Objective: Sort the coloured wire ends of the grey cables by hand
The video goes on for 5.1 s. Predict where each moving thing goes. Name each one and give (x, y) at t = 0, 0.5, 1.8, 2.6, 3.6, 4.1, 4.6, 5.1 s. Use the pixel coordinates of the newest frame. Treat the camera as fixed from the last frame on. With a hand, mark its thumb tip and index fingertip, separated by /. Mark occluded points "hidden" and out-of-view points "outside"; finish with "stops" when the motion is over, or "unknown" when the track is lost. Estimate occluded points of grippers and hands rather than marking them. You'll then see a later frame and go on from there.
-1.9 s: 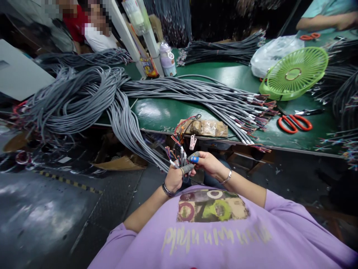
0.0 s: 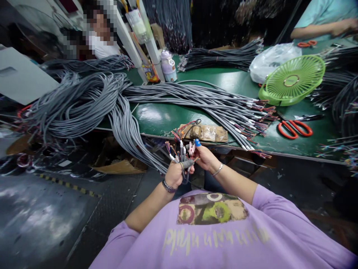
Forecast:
bunch of grey cables with coloured wire ends: (179, 155) (176, 159) (184, 166) (179, 166) (176, 163) (178, 165) stops
left hand: (194, 160)/(192, 164) (190, 161)/(190, 167) (199, 172)/(198, 175) (194, 169)/(195, 172) (192, 165)/(192, 170) (193, 167)/(193, 172) (193, 167)/(193, 171) (194, 170)/(194, 176)
right hand: (196, 138)/(190, 148) (194, 142)/(189, 149) (191, 168)/(192, 169) (192, 166)/(195, 168) (192, 163)/(195, 163) (190, 164)/(193, 166) (188, 164)/(191, 166) (193, 160)/(196, 162)

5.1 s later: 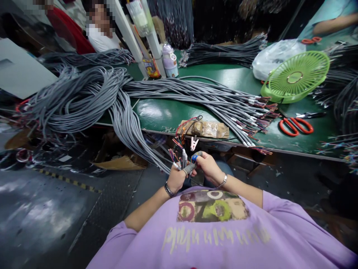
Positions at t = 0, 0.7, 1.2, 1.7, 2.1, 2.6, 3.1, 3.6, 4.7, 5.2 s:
bunch of grey cables with coloured wire ends: (181, 161) (177, 151) (181, 150) (179, 153) (179, 152) (180, 153) (177, 154) (178, 153) (179, 158) (177, 158)
left hand: (195, 165)/(195, 171) (192, 157)/(191, 160) (195, 156)/(195, 160) (195, 158)/(194, 163) (194, 155)/(194, 159) (195, 155)/(195, 159) (192, 156)/(193, 160) (192, 155)/(193, 159) (194, 160)/(194, 165) (192, 158)/(193, 164)
right hand: (194, 156)/(197, 157) (196, 138)/(194, 147) (198, 133)/(189, 142) (197, 137)/(190, 144) (195, 137)/(191, 145) (198, 135)/(190, 143) (196, 138)/(192, 145) (195, 137)/(191, 143) (193, 158)/(196, 159) (191, 156)/(193, 157)

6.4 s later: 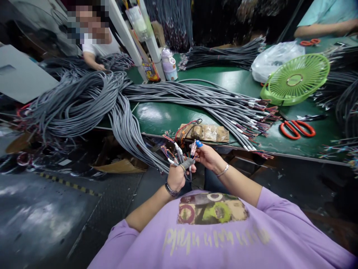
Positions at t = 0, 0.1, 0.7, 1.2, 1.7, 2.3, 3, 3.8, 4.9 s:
bunch of grey cables with coloured wire ends: (177, 158) (178, 157) (177, 161) (185, 165) (181, 164) (177, 156) (179, 154) (176, 163) (177, 160)
left hand: (192, 159)/(193, 163) (193, 158)/(194, 162) (192, 162)/(192, 166) (199, 170)/(198, 176) (196, 167)/(195, 172) (192, 160)/(192, 164) (194, 159)/(192, 161) (191, 163)/(191, 169) (192, 159)/(192, 165)
right hand: (196, 141)/(193, 147) (196, 141)/(192, 146) (198, 144)/(194, 155) (194, 162)/(195, 164) (191, 164)/(194, 164) (196, 143)/(195, 151) (195, 140)/(190, 147) (193, 163)/(197, 165) (198, 141)/(191, 148)

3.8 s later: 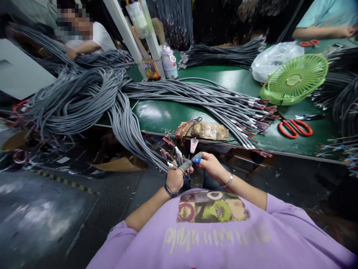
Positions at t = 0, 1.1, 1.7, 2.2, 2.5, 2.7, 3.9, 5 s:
bunch of grey cables with coloured wire ends: (176, 161) (177, 157) (175, 156) (178, 156) (176, 159) (177, 160) (175, 156) (156, 167)
left hand: (190, 161)/(191, 166) (191, 157)/(191, 162) (189, 156)/(190, 161) (191, 155)/(191, 161) (190, 159)/(191, 165) (190, 160)/(192, 166) (192, 159)/(191, 155) (174, 168)/(173, 159)
right hand: (193, 160)/(196, 163) (198, 140)/(191, 146) (198, 139)/(191, 146) (198, 136)/(189, 145) (196, 152)/(195, 157) (193, 157)/(196, 160) (198, 138)/(188, 145) (179, 183)/(181, 176)

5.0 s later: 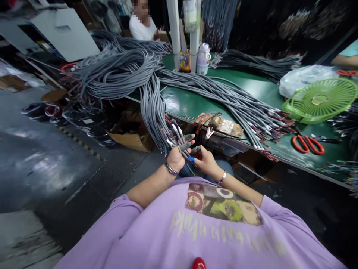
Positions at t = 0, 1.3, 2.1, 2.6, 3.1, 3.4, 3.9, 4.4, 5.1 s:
bunch of grey cables with coloured wire ends: (175, 140) (177, 139) (193, 143) (198, 152) (192, 145) (196, 150) (190, 142) (193, 145) (195, 136)
left hand: (191, 143)/(192, 137) (192, 144)/(193, 146) (205, 148)/(204, 153) (207, 161)/(203, 163) (202, 149)/(201, 154) (207, 157)/(204, 162) (200, 147)/(198, 152) (203, 153)/(200, 159) (207, 143)/(203, 147)
right hand: (190, 159)/(192, 154) (196, 159)/(192, 158) (203, 156)/(201, 157) (202, 151)/(204, 154) (206, 147)/(205, 151) (205, 147)/(205, 152) (206, 148)/(207, 153) (204, 148)/(202, 149) (216, 130)/(207, 137)

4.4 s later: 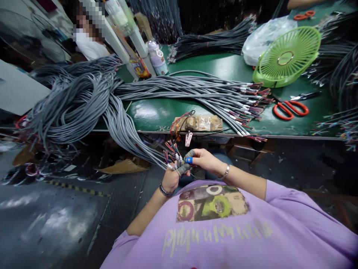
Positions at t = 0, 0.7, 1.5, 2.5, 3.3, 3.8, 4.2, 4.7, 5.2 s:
bunch of grey cables with coloured wire ends: (175, 161) (173, 151) (174, 149) (174, 152) (178, 158) (181, 161) (175, 158) (168, 157) (176, 160)
left hand: (189, 164)/(188, 171) (187, 154)/(186, 158) (188, 152)/(188, 156) (187, 152)/(188, 156) (192, 161)/(192, 166) (195, 164)/(194, 169) (188, 159)/(189, 164) (182, 156)/(182, 158) (189, 162)/(189, 166)
right hand: (186, 160)/(187, 161) (194, 133)/(189, 143) (194, 130)/(186, 142) (189, 129)/(185, 137) (186, 157)/(189, 158) (186, 156)/(189, 158) (191, 152)/(191, 157) (192, 159)/(195, 161) (184, 159)/(189, 160)

